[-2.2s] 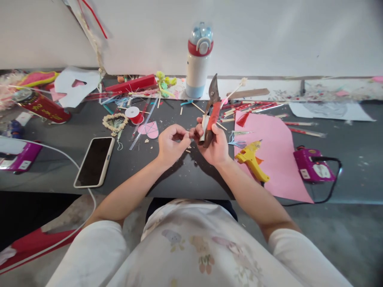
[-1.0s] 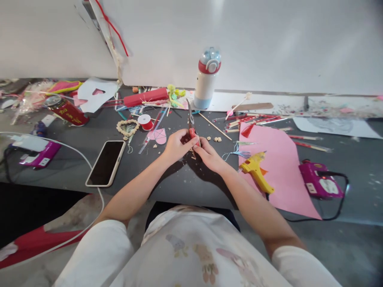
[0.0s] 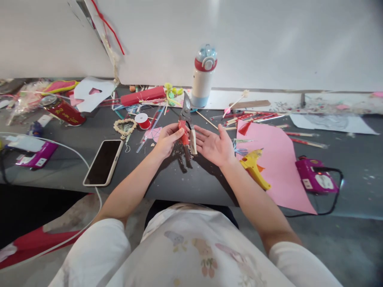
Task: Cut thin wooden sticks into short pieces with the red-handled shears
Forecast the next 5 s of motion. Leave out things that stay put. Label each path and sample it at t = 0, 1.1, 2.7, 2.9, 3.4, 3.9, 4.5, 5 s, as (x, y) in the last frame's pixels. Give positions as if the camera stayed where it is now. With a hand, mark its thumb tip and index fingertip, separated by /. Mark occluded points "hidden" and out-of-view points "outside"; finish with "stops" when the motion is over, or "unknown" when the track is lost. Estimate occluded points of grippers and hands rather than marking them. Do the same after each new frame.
red-handled shears: (185, 125) (182, 123) (190, 129) (190, 130) (188, 130) (197, 128) (208, 124) (207, 127)
left hand: (187, 129)/(187, 131) (179, 128)/(181, 130) (197, 138)/(192, 136) (195, 136)/(191, 137) (192, 132)/(190, 135) (189, 127)/(194, 137) (166, 126)/(168, 125) (164, 128)/(165, 127)
right hand: (218, 121)/(195, 128) (218, 121)/(198, 125) (186, 145)/(186, 141) (188, 141)/(190, 141) (191, 138)/(193, 143) unknown

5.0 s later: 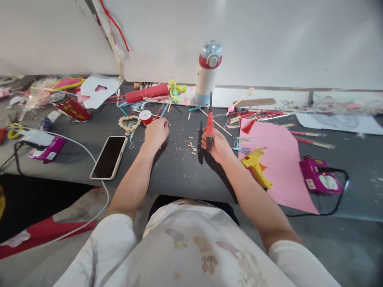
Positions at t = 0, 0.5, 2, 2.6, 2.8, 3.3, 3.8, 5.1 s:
red-handled shears: (209, 125) (207, 128) (205, 129) (195, 128) (191, 132) (192, 135) (195, 133) (205, 126)
thin wooden stick: (169, 107) (169, 107) (172, 107) (171, 98) (172, 105) (177, 112) (180, 114) hidden
left hand: (167, 125)/(168, 125) (185, 122)/(184, 123) (168, 107)/(166, 107) (170, 104)/(168, 105) (171, 109)/(171, 109) (175, 115)/(175, 114) (176, 117)/(177, 116) (209, 152)/(203, 146)
right hand: (204, 134)/(206, 132) (202, 130)/(207, 135) (201, 129)/(203, 134) (195, 137)/(201, 141) (192, 142)/(197, 144) (193, 141)/(192, 143) (201, 136)/(194, 144) (203, 135)/(197, 139)

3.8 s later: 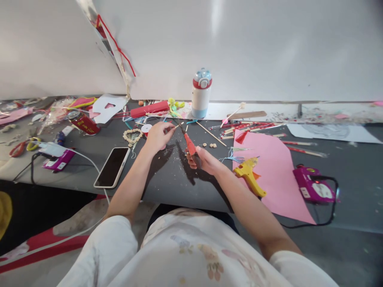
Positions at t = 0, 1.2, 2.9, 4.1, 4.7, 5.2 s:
red-handled shears: (190, 143) (199, 137) (195, 140) stops
left hand: (174, 129)/(175, 128) (204, 161)/(198, 155) (190, 143)/(188, 147) (197, 144)/(192, 144) (198, 136)/(193, 145) (193, 145)/(189, 148)

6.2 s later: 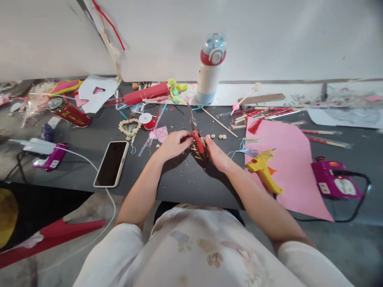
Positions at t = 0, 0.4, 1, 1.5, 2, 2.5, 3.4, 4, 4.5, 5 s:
red-handled shears: (197, 139) (197, 137) (206, 132) (207, 132) (199, 143) (194, 144) (194, 145) (192, 144) (201, 135) (216, 124)
thin wooden stick: (180, 134) (180, 133) (179, 133) (179, 133) (171, 115) (174, 117) (176, 119) (177, 119) (180, 112) (198, 110)
left hand: (192, 138)/(194, 142) (195, 139)/(196, 141) (174, 135)/(174, 137) (174, 137)/(174, 140) (168, 123)/(167, 122) (170, 121)/(171, 119) (173, 122)/(174, 120) (173, 121)/(174, 121) (169, 118)/(167, 114) (171, 132)/(177, 136)
right hand: (206, 133)/(193, 147) (198, 139)/(197, 145) (201, 138)/(201, 142) (201, 140)/(201, 142) (196, 144)/(197, 149) (195, 146)/(196, 153) (196, 145)/(196, 153) (190, 159)/(196, 155) (198, 148)/(201, 147) (212, 132)/(210, 136)

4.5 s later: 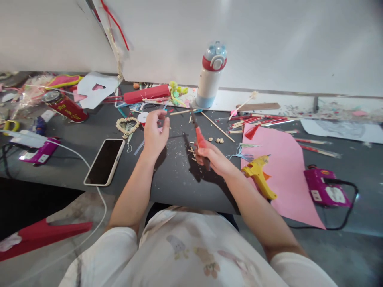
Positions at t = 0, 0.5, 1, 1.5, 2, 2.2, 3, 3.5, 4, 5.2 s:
red-handled shears: (199, 136) (215, 127) (216, 128) (214, 127) (214, 128) stops
thin wooden stick: (180, 112) (198, 112) (198, 113) (200, 113) hidden hidden hidden hidden hidden hidden
left hand: (169, 118)/(167, 114) (170, 133)/(176, 136) (186, 143)/(191, 142) (188, 148)/(189, 149) (191, 154)/(196, 156) (189, 152)/(195, 156) (192, 147)/(192, 148) (192, 153)/(193, 155) (187, 143)/(192, 145) (195, 149)/(195, 151)
right hand: (196, 150)/(198, 149) (211, 135)/(208, 139) (212, 132)/(209, 138) (210, 131)/(208, 139) (209, 131)/(208, 139) stops

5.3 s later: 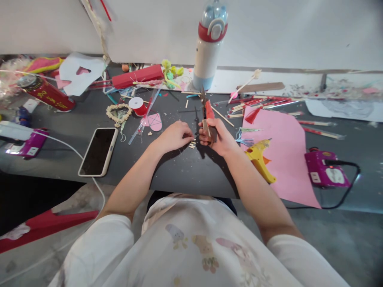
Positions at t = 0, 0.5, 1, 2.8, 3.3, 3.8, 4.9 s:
red-handled shears: (208, 112) (208, 112) (208, 112) (195, 121) (185, 130) (199, 117) (198, 119)
thin wooden stick: hidden (191, 93) (190, 93) (179, 102) (172, 102) hidden hidden
left hand: (193, 138)/(192, 140) (183, 137)/(187, 141) (186, 140)/(194, 140) (168, 112)/(172, 110) (169, 108)/(170, 104) (201, 130)/(195, 117) (208, 146)/(201, 126)
right hand: (204, 116)/(203, 126) (203, 115)/(203, 126) (204, 115)/(203, 126) (191, 131)/(199, 138) (185, 145)/(192, 141) (193, 129)/(192, 132) (191, 131)/(193, 129)

